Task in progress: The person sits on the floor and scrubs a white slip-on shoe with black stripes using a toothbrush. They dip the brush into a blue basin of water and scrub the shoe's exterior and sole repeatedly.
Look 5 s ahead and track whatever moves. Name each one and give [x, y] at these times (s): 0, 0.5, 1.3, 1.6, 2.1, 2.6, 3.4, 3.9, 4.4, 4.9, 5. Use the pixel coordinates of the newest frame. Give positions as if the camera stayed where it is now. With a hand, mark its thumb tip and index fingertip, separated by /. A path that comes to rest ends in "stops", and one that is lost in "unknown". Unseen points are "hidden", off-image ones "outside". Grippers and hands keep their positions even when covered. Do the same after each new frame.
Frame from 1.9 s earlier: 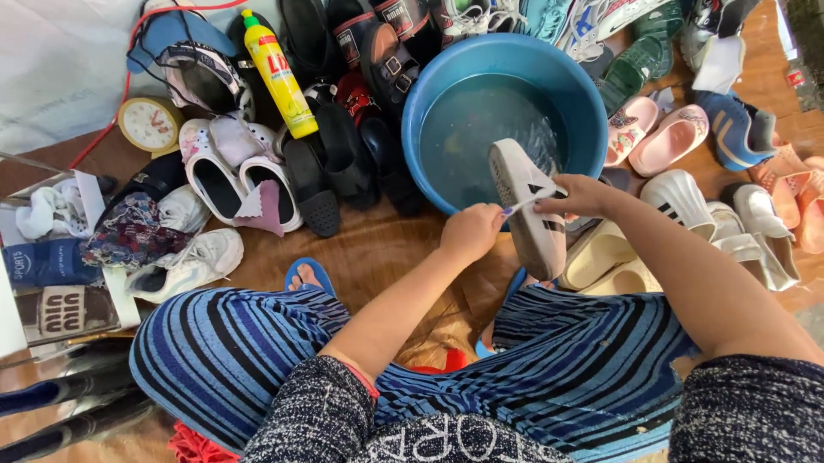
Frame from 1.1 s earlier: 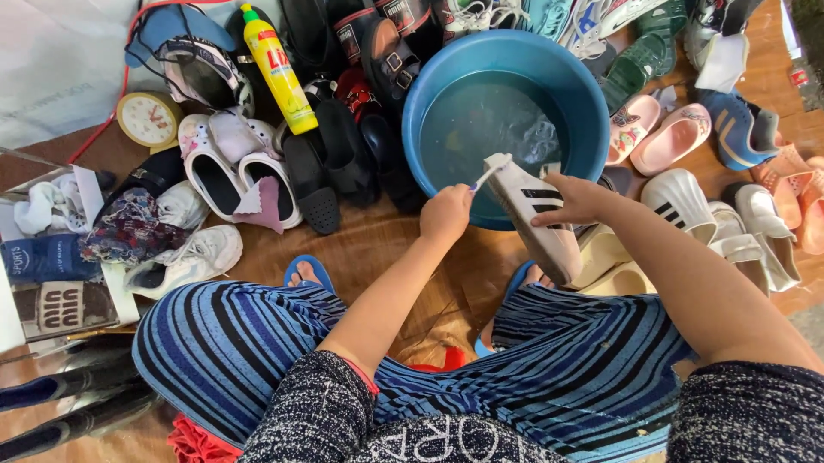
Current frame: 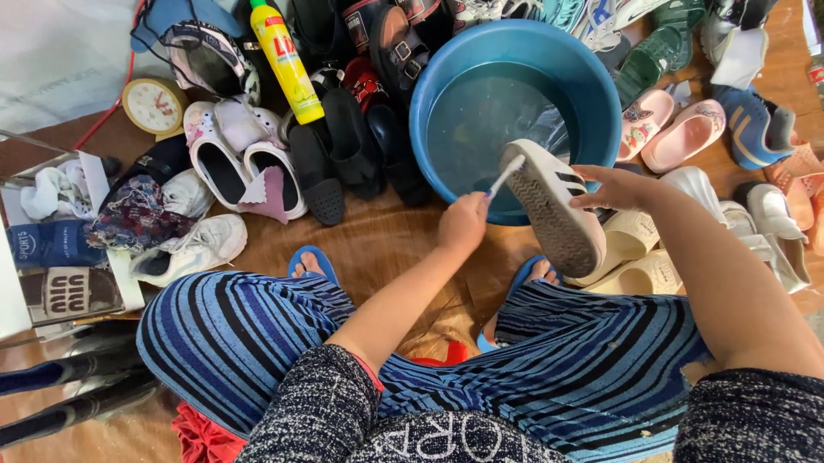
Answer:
white slip-on shoe with black stripes: [552, 208] [555, 210] [550, 210] [549, 228] [553, 230] [551, 229] [543, 216] stops
white and blue toothbrush: [501, 180] [502, 174] [512, 173] [523, 162] [536, 189] [527, 162] [515, 194] [518, 192] [520, 195] [512, 198] [495, 185]
left hand: [489, 203]/[487, 203] [494, 198]/[493, 201] [504, 199]/[504, 201] [508, 188]/[500, 188] [516, 206]/[509, 206] [508, 188]/[504, 190] [491, 198]/[475, 209] [496, 199]/[480, 206] [496, 199]/[481, 210] [485, 199]/[478, 213] [475, 187]/[469, 205]
right hand: [566, 204]/[575, 171] [569, 206]/[579, 172] [553, 226]/[567, 183] [545, 244]/[530, 193] [526, 205]/[541, 193] [537, 228]/[542, 198] [538, 211]/[555, 187] stops

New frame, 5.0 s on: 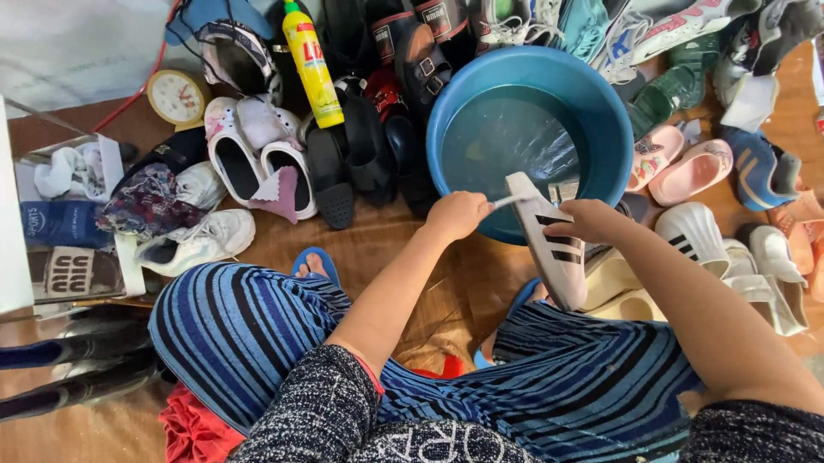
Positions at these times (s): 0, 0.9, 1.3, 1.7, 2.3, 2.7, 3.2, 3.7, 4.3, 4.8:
white slip-on shoe with black stripes: [550, 239] [549, 241] [549, 242] [549, 242] [551, 243] [550, 242] [552, 240] [553, 240] [553, 237] [548, 195]
white and blue toothbrush: [507, 201] [490, 185] [525, 216] [513, 212] [527, 224] [505, 199] [507, 202] [501, 192] [494, 182] [531, 182]
left hand: [488, 201]/[479, 218] [476, 193]/[468, 208] [503, 216]/[491, 228] [495, 216]/[483, 226] [503, 221]/[490, 234] [489, 208]/[480, 218] [492, 209]/[480, 223] [488, 203]/[479, 217] [479, 193]/[473, 209] [507, 191]/[501, 207]
right hand: [541, 234]/[560, 213] [542, 238]/[559, 217] [542, 237]/[559, 215] [542, 235]/[560, 214] [542, 236]/[561, 215] [544, 235]/[562, 214] [546, 232]/[564, 213] [545, 232]/[564, 213] [544, 227]/[565, 208] [548, 193]/[571, 194]

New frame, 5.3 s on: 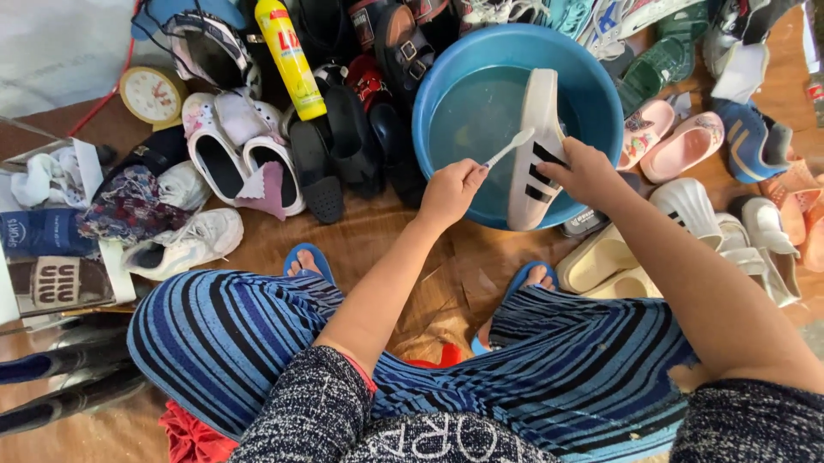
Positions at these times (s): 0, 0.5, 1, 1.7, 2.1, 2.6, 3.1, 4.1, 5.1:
white and blue toothbrush: [505, 150] [496, 141] [492, 135] [523, 174] [500, 147] [501, 154] [498, 139] [505, 151] [504, 154]
left hand: [483, 168]/[481, 181] [477, 158]/[469, 168] [477, 158]/[468, 170] [503, 188]/[491, 199] [484, 172]/[474, 183] [489, 174]/[477, 186] [482, 159]/[467, 169] [482, 166]/[469, 178] [482, 166]/[471, 184]
right hand: [534, 164]/[569, 168] [521, 179]/[545, 159] [547, 174]/[541, 155] [552, 177]/[540, 140] [554, 178]/[543, 132] [550, 177]/[538, 137] [551, 181]/[534, 143] [544, 189]/[535, 157] [544, 190]/[532, 154]

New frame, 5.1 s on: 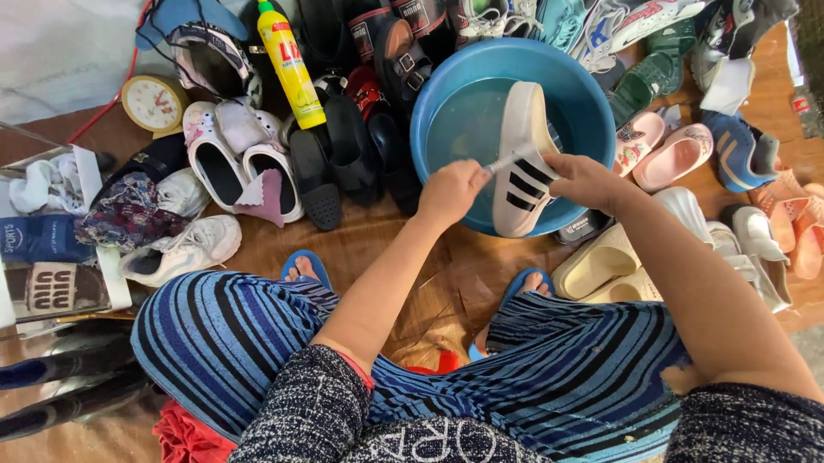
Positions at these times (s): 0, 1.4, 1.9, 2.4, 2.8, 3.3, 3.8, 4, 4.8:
white slip-on shoe with black stripes: [524, 161] [529, 159] [531, 163] [538, 160] [540, 161] [543, 161] [544, 158] [545, 157] [554, 154]
white and blue toothbrush: [506, 161] [500, 156] [497, 151] [510, 173] [506, 196] [514, 146] [511, 202] [522, 173] [507, 179]
left hand: [484, 172]/[474, 189] [477, 170]/[467, 183] [475, 163]/[467, 172] [484, 177]/[477, 195] [486, 199]/[478, 212] [492, 154]/[483, 168] [492, 200]/[479, 213] [497, 178]/[486, 197] [486, 185]/[469, 200]
right hand: [546, 196]/[534, 161] [540, 188]/[540, 166] [539, 186]/[547, 166] [546, 184]/[548, 168] [549, 187]/[550, 171] [551, 187]/[554, 172] [555, 183]/[557, 171] [555, 175]/[558, 167] [557, 147]/[570, 150]

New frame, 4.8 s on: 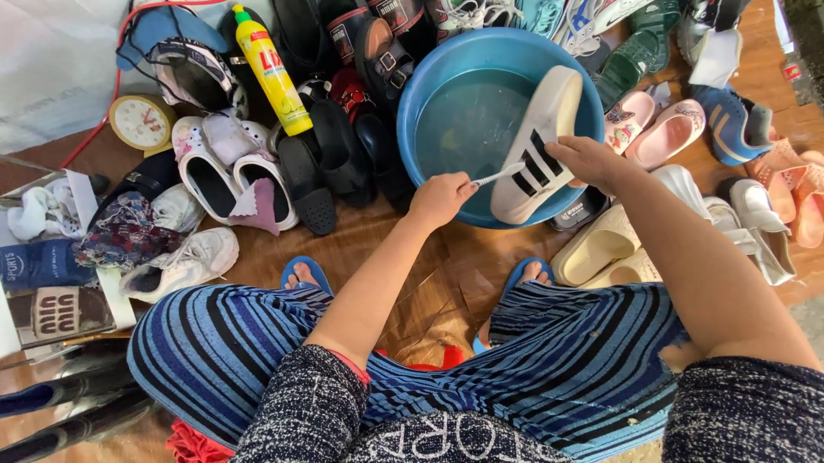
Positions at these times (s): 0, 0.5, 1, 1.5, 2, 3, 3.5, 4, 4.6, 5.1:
white slip-on shoe with black stripes: [537, 148] [554, 155] [560, 160] [541, 149] [540, 139] [545, 142] [542, 145] [547, 144] [535, 155] [533, 151]
white and blue toothbrush: [493, 176] [464, 177] [471, 180] [457, 169] [452, 182] [467, 179] [500, 147] [502, 158] [497, 190] [508, 163]
left hand: [472, 184]/[457, 200] [444, 187]/[440, 198] [459, 181]/[454, 188] [438, 177]/[439, 183] [438, 196]/[437, 201] [455, 190]/[450, 202] [479, 168]/[478, 174] [484, 169]/[486, 169] [475, 186]/[474, 191] [480, 162]/[479, 165]
right hand: [539, 142]/[553, 143] [543, 178]/[553, 167] [548, 184]/[561, 178] [548, 166]/[547, 170] [545, 158]/[551, 162] [548, 159]/[556, 166] [546, 162]/[552, 169] [555, 170]/[556, 159] [552, 182]/[554, 174] [552, 182]/[550, 172]

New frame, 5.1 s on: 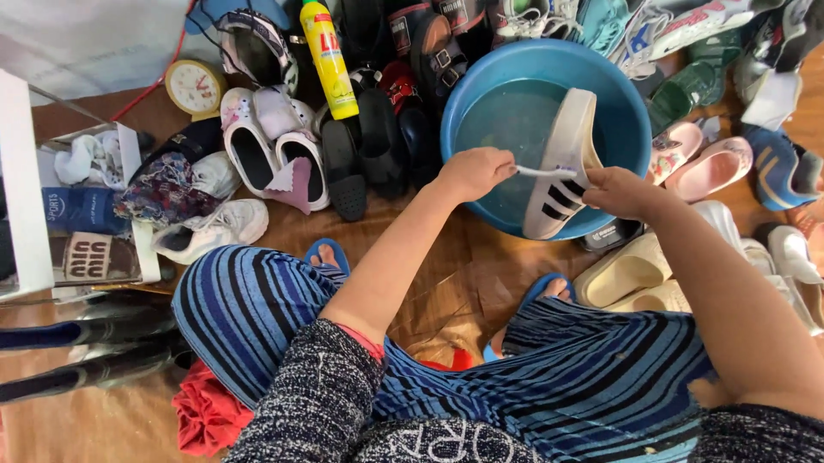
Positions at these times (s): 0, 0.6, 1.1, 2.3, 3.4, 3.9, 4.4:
white slip-on shoe with black stripes: [564, 165] [565, 170] [566, 175] [559, 176] [545, 188] [562, 180] [554, 187]
white and blue toothbrush: [539, 172] [528, 184] [518, 222] [533, 167] [525, 134] [526, 128] [521, 134]
left hand: [511, 167]/[509, 171] [502, 174]/[497, 185] [499, 206]/[495, 211] [505, 155]/[501, 161] [495, 126]/[475, 145] [498, 129]/[485, 147] [490, 131]/[479, 153]
right hand: [580, 198]/[578, 188] [572, 207]/[572, 195] [576, 207]/[577, 198] [565, 211]/[564, 198] [542, 217]/[549, 218] [554, 210]/[562, 212] [551, 220]/[560, 217]

